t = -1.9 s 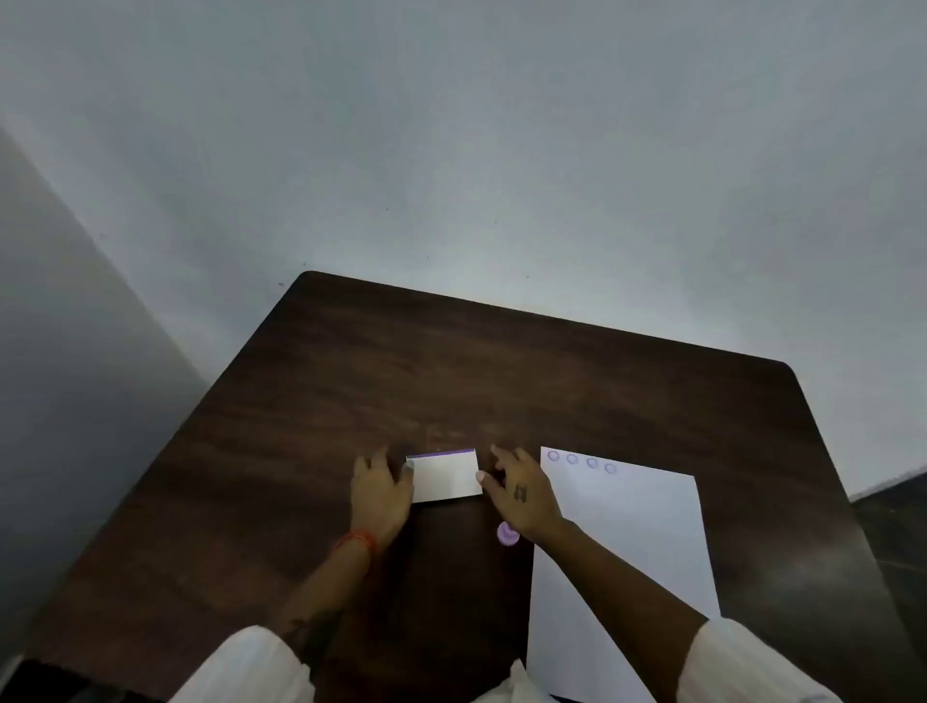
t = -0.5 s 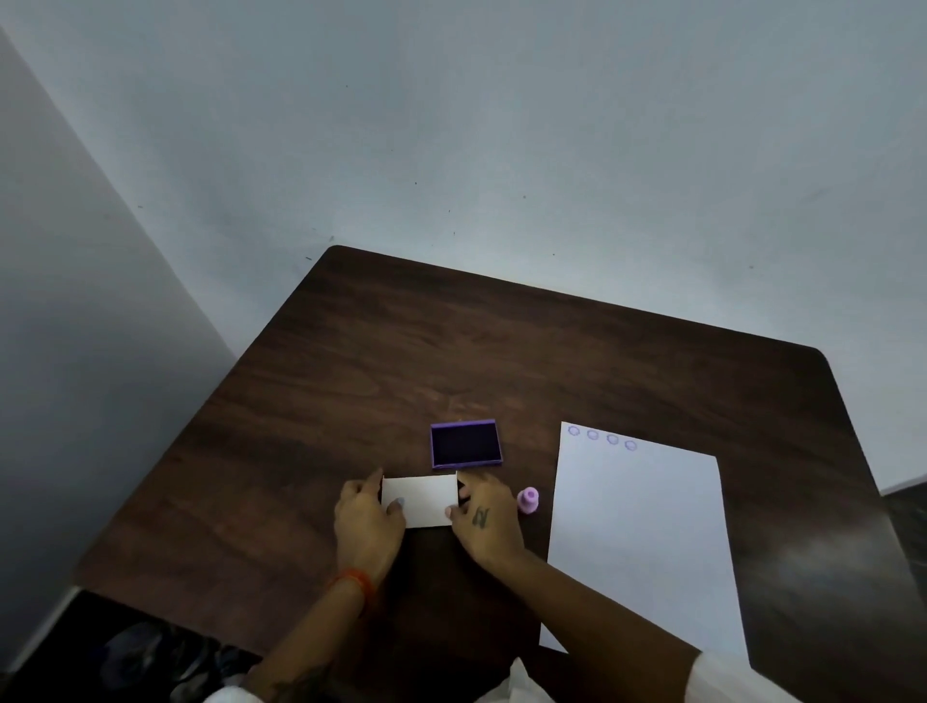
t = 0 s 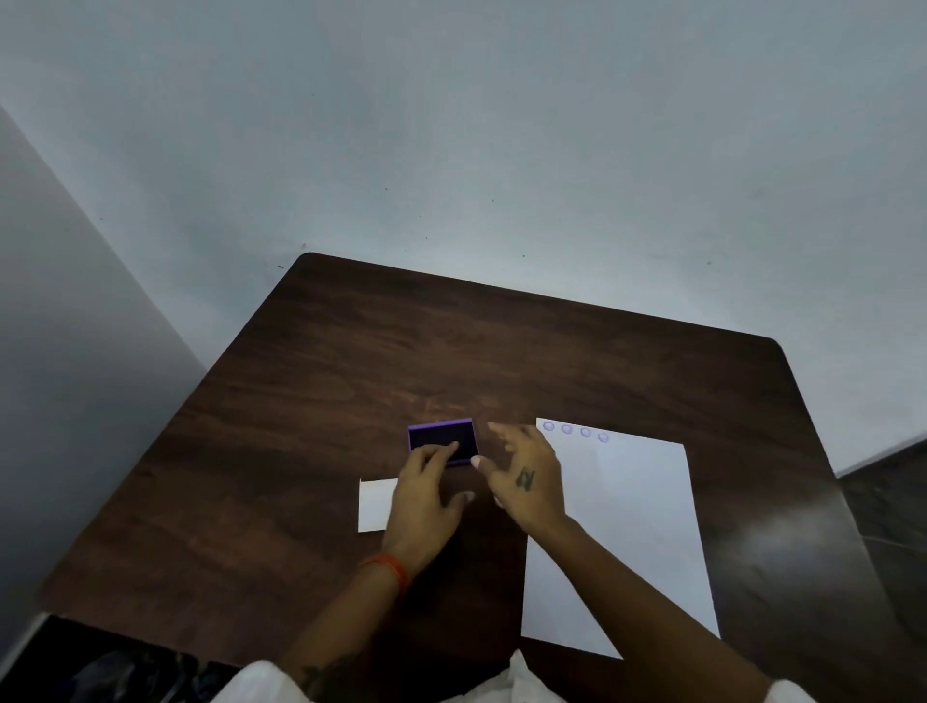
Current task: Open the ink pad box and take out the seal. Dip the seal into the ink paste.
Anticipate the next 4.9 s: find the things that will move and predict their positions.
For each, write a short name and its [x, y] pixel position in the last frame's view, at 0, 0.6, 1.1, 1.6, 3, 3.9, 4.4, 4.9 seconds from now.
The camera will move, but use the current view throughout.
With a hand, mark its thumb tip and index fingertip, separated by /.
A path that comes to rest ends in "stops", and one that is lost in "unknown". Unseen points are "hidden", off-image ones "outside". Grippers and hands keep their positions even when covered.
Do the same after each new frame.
small pink seal stamp: [508, 493] [512, 493] [512, 486] [521, 482] [541, 460] [427, 446] [425, 451] [428, 430]
left hand: [468, 490]/[454, 436] [511, 501]/[504, 493] [511, 498]/[508, 480] [515, 490]/[512, 471] [502, 503]/[492, 468] [432, 460]/[415, 413] stops
right hand: [474, 453]/[491, 420] [504, 487]/[504, 490] [512, 476]/[515, 474] [512, 475]/[519, 464] [548, 470]/[541, 454] [433, 450]/[428, 438] [425, 446]/[423, 434] [433, 425]/[436, 432]

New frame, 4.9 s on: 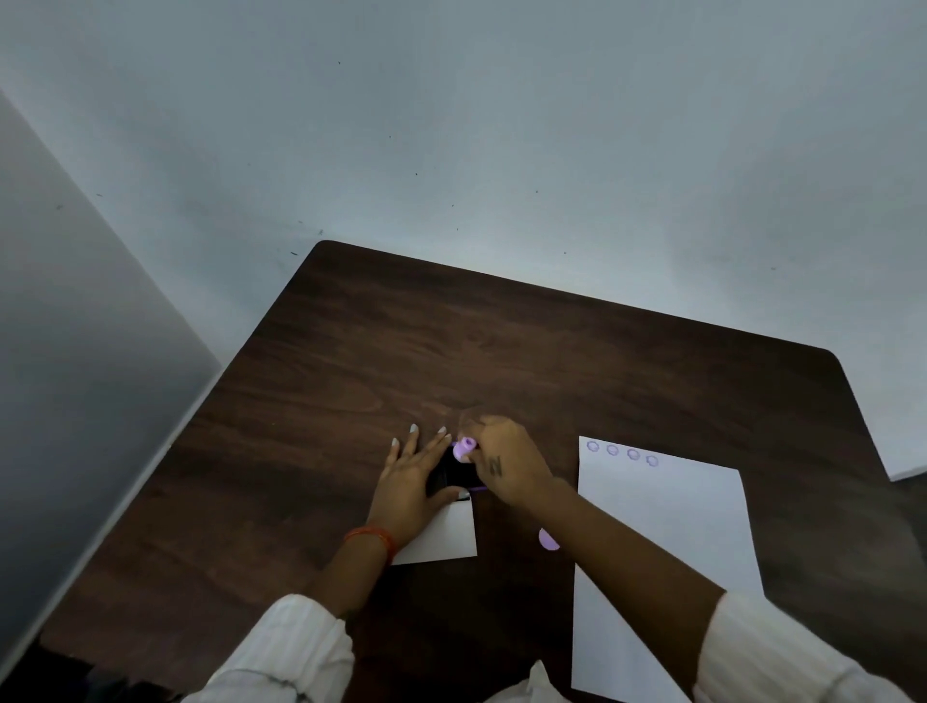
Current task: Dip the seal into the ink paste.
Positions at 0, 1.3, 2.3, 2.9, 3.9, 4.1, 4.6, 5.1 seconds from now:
small pink seal stamp: [465, 449] [471, 466] [483, 471] [480, 472] [476, 468] [496, 452] [665, 471] [762, 499]
left hand: [466, 484]/[450, 427] [466, 485]/[448, 427] [466, 486]/[448, 426] [466, 485]/[448, 425] [469, 484]/[450, 427] [472, 485]/[451, 428] [490, 466]/[468, 412] [660, 503]/[651, 444]
right hand: [472, 445]/[474, 452] [469, 466]/[466, 446] [484, 470]/[480, 462] [481, 468]/[474, 459] [474, 461]/[475, 464] [495, 455]/[492, 447] [670, 479]/[645, 463] [758, 502]/[754, 495]

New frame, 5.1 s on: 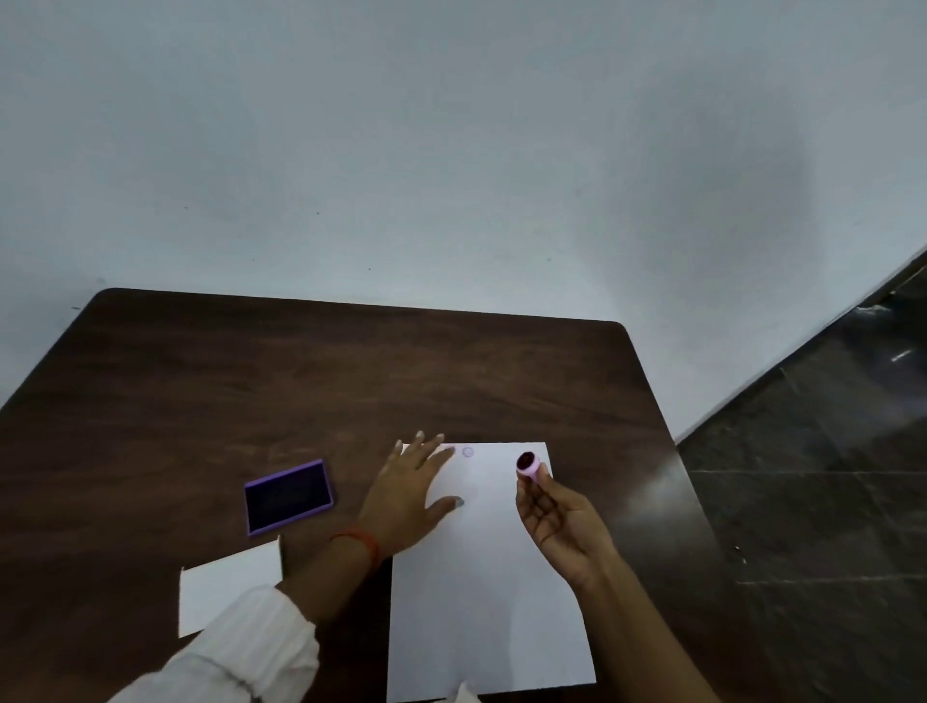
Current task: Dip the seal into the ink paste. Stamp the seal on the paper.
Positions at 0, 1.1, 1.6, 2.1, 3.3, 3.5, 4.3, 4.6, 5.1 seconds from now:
small pink seal stamp: [530, 467] [492, 445] [487, 445] [479, 451] [477, 450] [502, 439] [465, 541] [462, 544] [385, 546]
left hand: [462, 492]/[452, 438] [473, 488]/[457, 427] [474, 486]/[457, 427] [473, 487]/[457, 427] [474, 485]/[456, 423] [469, 469]/[448, 414] [375, 562]/[362, 521] [374, 557]/[366, 536] [378, 544]/[377, 523]
right hand: [531, 470]/[521, 465] [488, 435]/[497, 440] [476, 440]/[492, 431] [472, 447]/[486, 434] [471, 445]/[485, 437] [494, 434]/[499, 440] [471, 537]/[452, 540] [468, 539]/[451, 541] [374, 536]/[381, 528]

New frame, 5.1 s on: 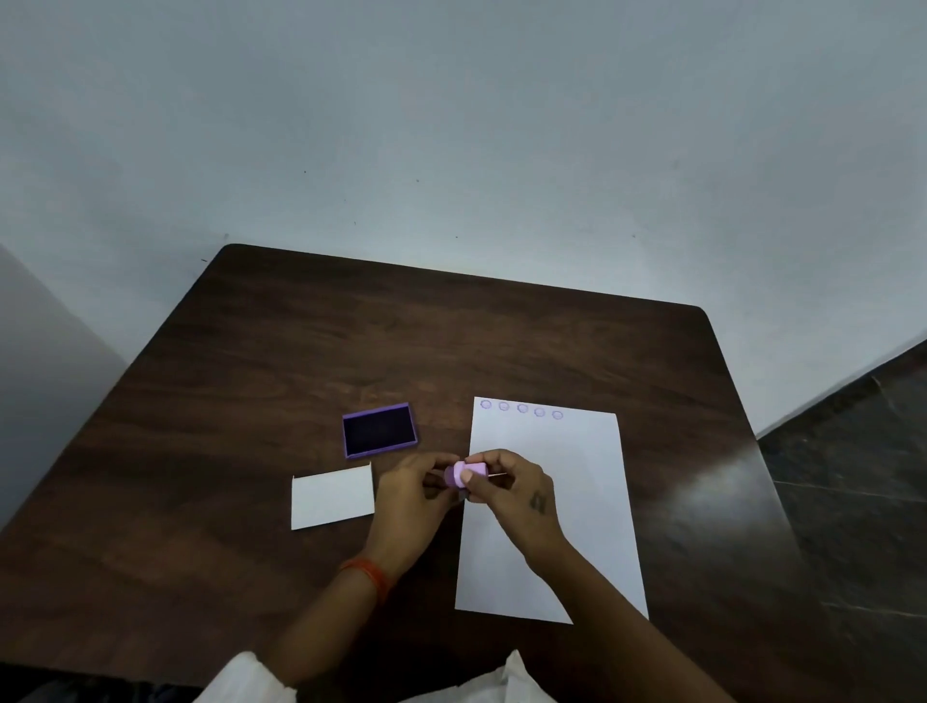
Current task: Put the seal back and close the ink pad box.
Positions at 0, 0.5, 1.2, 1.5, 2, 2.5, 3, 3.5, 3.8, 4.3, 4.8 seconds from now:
white ink pad lid: [333, 497] [333, 497] [333, 497] [333, 497] [333, 497] [333, 497] [345, 494] [346, 492] [349, 487] [378, 428] [386, 439]
small pink seal stamp: [471, 473] [466, 473] [463, 467] [456, 469] [459, 466] [443, 463] [432, 466] stops
round pink seal cap: [450, 475] [447, 475] [445, 469] [445, 467] [444, 468] [433, 469] stops
left hand: [464, 472]/[462, 455] [454, 481]/[453, 454] [452, 480]/[448, 455] [452, 475]/[449, 456] [449, 478]/[445, 456] [412, 491]/[405, 456] [328, 481]/[320, 455] [312, 505]/[295, 483] [321, 496]/[299, 477] [352, 430]/[331, 415] [366, 439]/[346, 424]
right hand: [461, 464]/[466, 461] [453, 467]/[457, 460] [453, 470]/[452, 454] [456, 457]/[455, 457] [448, 463]/[450, 460] [434, 457]/[433, 463] [398, 460]/[416, 433] [364, 491]/[367, 475] [368, 484]/[375, 460] [400, 417]/[406, 402] [403, 423]/[412, 412]

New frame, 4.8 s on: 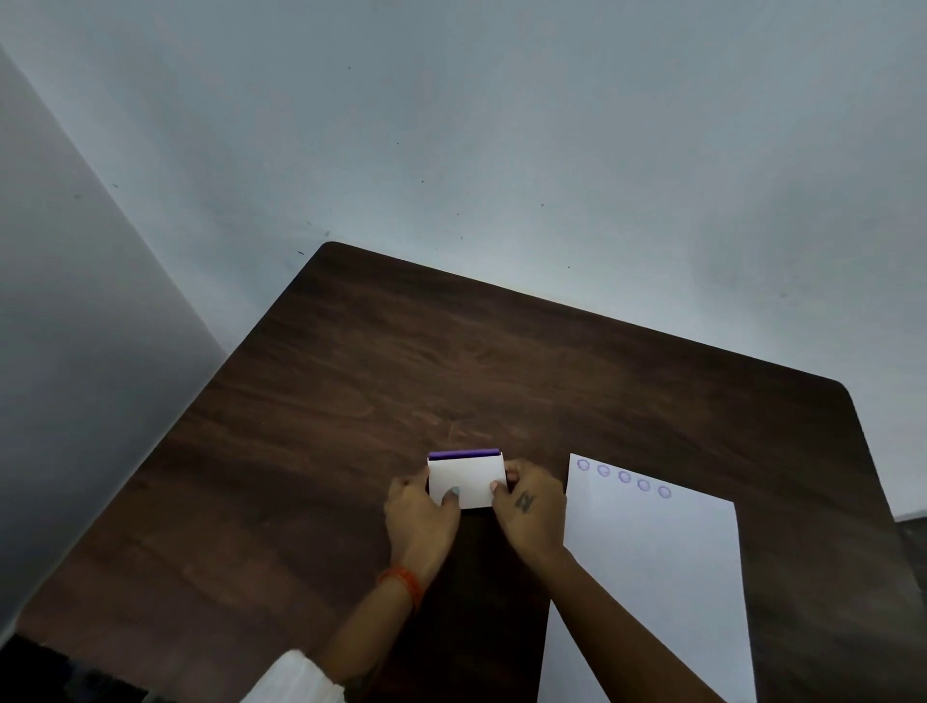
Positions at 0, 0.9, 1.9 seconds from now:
left hand: [454, 490]/[432, 465] [450, 488]/[427, 459] [434, 472]/[428, 464]

